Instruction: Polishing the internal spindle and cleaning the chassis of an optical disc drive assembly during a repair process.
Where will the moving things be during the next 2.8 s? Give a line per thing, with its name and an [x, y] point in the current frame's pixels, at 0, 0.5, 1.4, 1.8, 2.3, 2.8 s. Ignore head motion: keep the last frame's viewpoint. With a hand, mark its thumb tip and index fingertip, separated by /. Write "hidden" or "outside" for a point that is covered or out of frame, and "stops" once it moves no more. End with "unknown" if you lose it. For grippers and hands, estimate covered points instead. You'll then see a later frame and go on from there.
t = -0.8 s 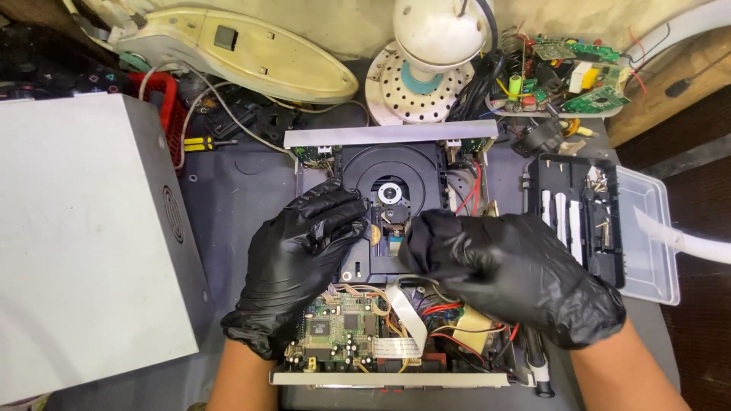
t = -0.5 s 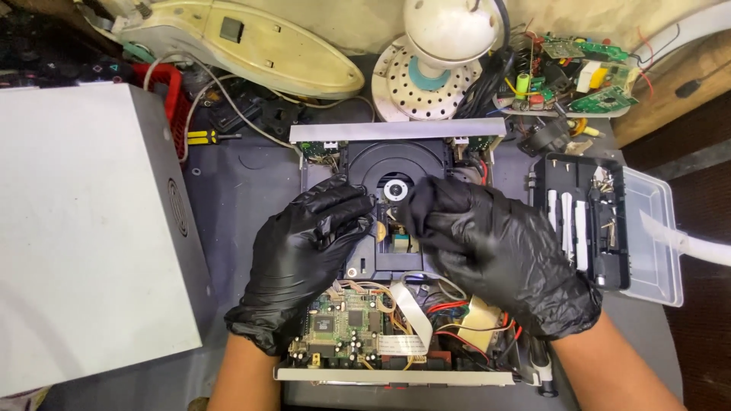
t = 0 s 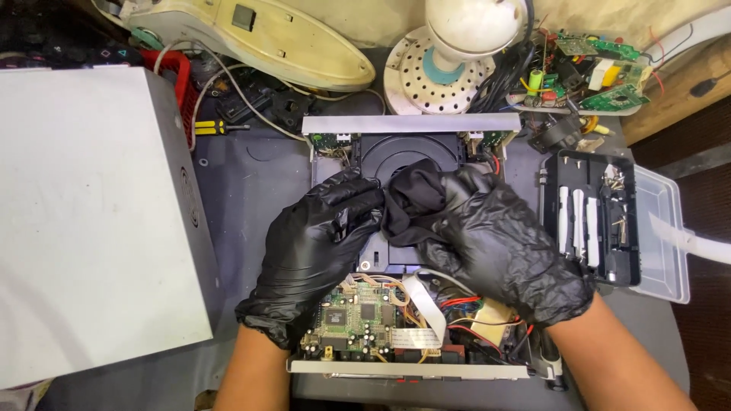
right hand: [422, 242]/[413, 199] [425, 248]/[423, 182] [402, 247]/[395, 195] [408, 250]/[407, 197] [399, 253]/[403, 210] [408, 250]/[398, 232]

